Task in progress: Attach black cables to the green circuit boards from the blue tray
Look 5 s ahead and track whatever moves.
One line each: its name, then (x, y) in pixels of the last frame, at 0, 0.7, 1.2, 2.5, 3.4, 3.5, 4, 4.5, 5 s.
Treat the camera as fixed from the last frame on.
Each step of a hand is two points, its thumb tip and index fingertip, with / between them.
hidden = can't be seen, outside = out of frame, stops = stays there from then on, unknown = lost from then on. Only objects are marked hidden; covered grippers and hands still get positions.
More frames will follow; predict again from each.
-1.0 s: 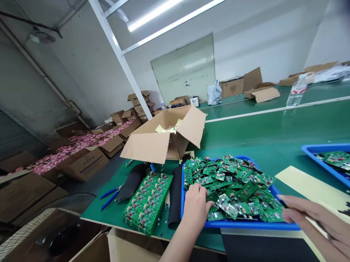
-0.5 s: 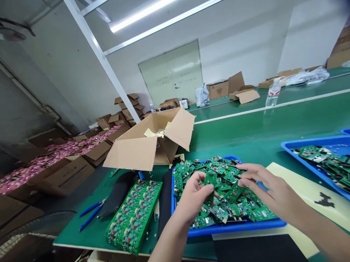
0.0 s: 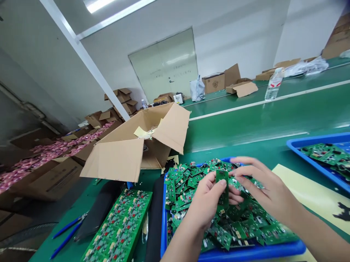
small green circuit board: (222, 185) (227, 193) (227, 195) (238, 196) (239, 196) (237, 199) (235, 196) (235, 194) (230, 191)
black cable: (254, 198) (233, 186) (229, 184) (240, 185) (279, 176) (287, 191) (291, 175) (256, 178) hidden
left hand: (231, 180)/(229, 182) (232, 185)/(235, 190) (228, 180)/(230, 194) (229, 195)/(234, 182) (230, 200)/(239, 194) (227, 198)/(236, 193) (227, 202)/(236, 189) (228, 198)/(236, 189) (227, 194)/(225, 180)
right hand: (240, 176)/(234, 179) (236, 189)/(231, 188) (236, 190)/(231, 189) (267, 172)/(258, 172) (256, 189)/(257, 192) (256, 187)/(254, 189) (307, 156)/(298, 154) (300, 183)/(276, 169) (257, 207)/(243, 201)

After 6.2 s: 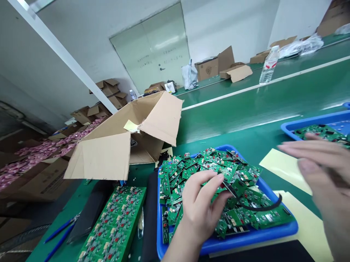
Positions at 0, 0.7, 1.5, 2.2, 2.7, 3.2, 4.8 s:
small green circuit board: (227, 189) (224, 187) (234, 193) (234, 194) (236, 201) (234, 210) (234, 187)
black cable: (260, 208) (233, 193) (239, 191) (236, 190) (239, 186) (245, 192) (266, 212)
left hand: (227, 193)/(224, 179) (235, 195)/(225, 179) (242, 209)/(244, 184) (242, 209)/(238, 183) (238, 201)/(254, 192) (236, 199)/(255, 232) (231, 192)/(231, 181)

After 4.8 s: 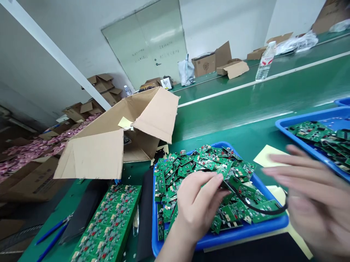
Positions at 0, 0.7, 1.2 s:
black cable: (260, 210) (230, 189) (228, 181)
left hand: (225, 190)/(225, 179) (226, 192)/(223, 181) (230, 197)/(227, 175)
right hand: (267, 195)/(257, 186) (230, 186)/(229, 196) (233, 182)/(229, 180)

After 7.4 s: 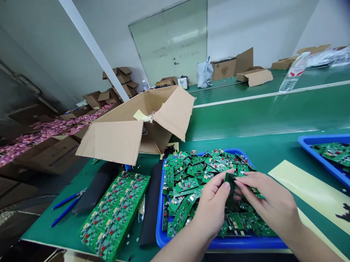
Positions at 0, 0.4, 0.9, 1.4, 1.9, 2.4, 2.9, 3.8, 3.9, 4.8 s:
small green circuit board: (230, 188) (229, 190) (224, 188) (234, 189) (237, 189) (234, 183) (233, 183) (243, 189) (241, 187) (236, 189)
black cable: (235, 178) (232, 178) (227, 177) (234, 181) (251, 178) (307, 217) (273, 219) (247, 188) (245, 185) (239, 182)
left hand: (235, 181)/(236, 170) (235, 179)/(236, 174) (227, 175)/(229, 182) (238, 183)/(236, 195) (236, 188)/(244, 198) (231, 190)/(237, 174) (233, 188)/(234, 181) (249, 206)/(245, 180) (246, 200)/(247, 178) (235, 184)/(245, 179)
right hand: (242, 184)/(237, 184) (239, 184)/(234, 186) (240, 186)/(232, 182) (248, 183)/(236, 182) (252, 182)/(247, 165) (321, 191)/(299, 181) (251, 195)/(231, 182) (249, 190)/(243, 181) (249, 189)/(245, 185) (249, 184)/(246, 189)

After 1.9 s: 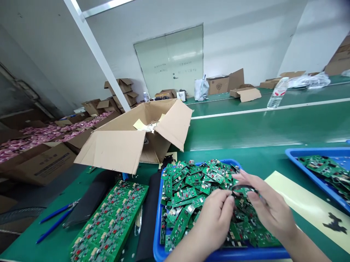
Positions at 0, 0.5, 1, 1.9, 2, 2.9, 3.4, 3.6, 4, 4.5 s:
small green circuit board: (234, 198) (230, 191) (229, 191) (238, 197) (237, 195) (233, 197) (239, 207) (239, 217) (237, 216) (237, 198)
black cable: (245, 186) (291, 220) (265, 224) (242, 196) (240, 193) (235, 190) (244, 198) (246, 206) (248, 206) (251, 206)
left hand: (232, 197)/(241, 207) (228, 198)/(232, 182) (230, 196)/(230, 189) (245, 213)/(240, 188) (241, 207)/(241, 186) (231, 192)/(240, 187) (244, 198)/(253, 211) (248, 204)/(258, 223) (249, 221)/(256, 208) (231, 203)/(242, 198)
right hand: (247, 191)/(241, 174) (300, 196)/(283, 188) (245, 202)/(228, 191) (244, 197)/(239, 190) (244, 196)/(240, 193) (244, 193)/(241, 198) (252, 195)/(246, 197) (254, 200)/(245, 205) (267, 200)/(259, 179) (248, 205)/(227, 194)

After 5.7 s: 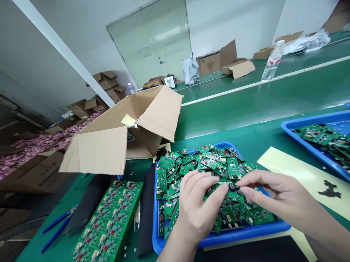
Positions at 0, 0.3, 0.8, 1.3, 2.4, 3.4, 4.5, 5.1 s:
small green circuit board: (223, 187) (219, 185) (223, 186) (227, 188) (223, 196) (225, 189) (218, 189) (229, 176)
black cable: (234, 187) (232, 189) (233, 186) (235, 189) (237, 200) (229, 192) hidden (249, 181)
left hand: (219, 192)/(227, 189) (217, 187)/(223, 183) (219, 191)/(224, 187) (225, 196)/(231, 192) (239, 209)/(231, 198) (232, 199)/(229, 173) (212, 184)/(213, 177) (209, 178)/(206, 165)
right hand: (239, 188)/(237, 192) (235, 191)/(237, 202) (236, 185)/(239, 194) (235, 183)/(233, 190) (237, 202)/(234, 209) (238, 190)/(236, 199) (249, 151)/(249, 154) (243, 184)/(246, 173)

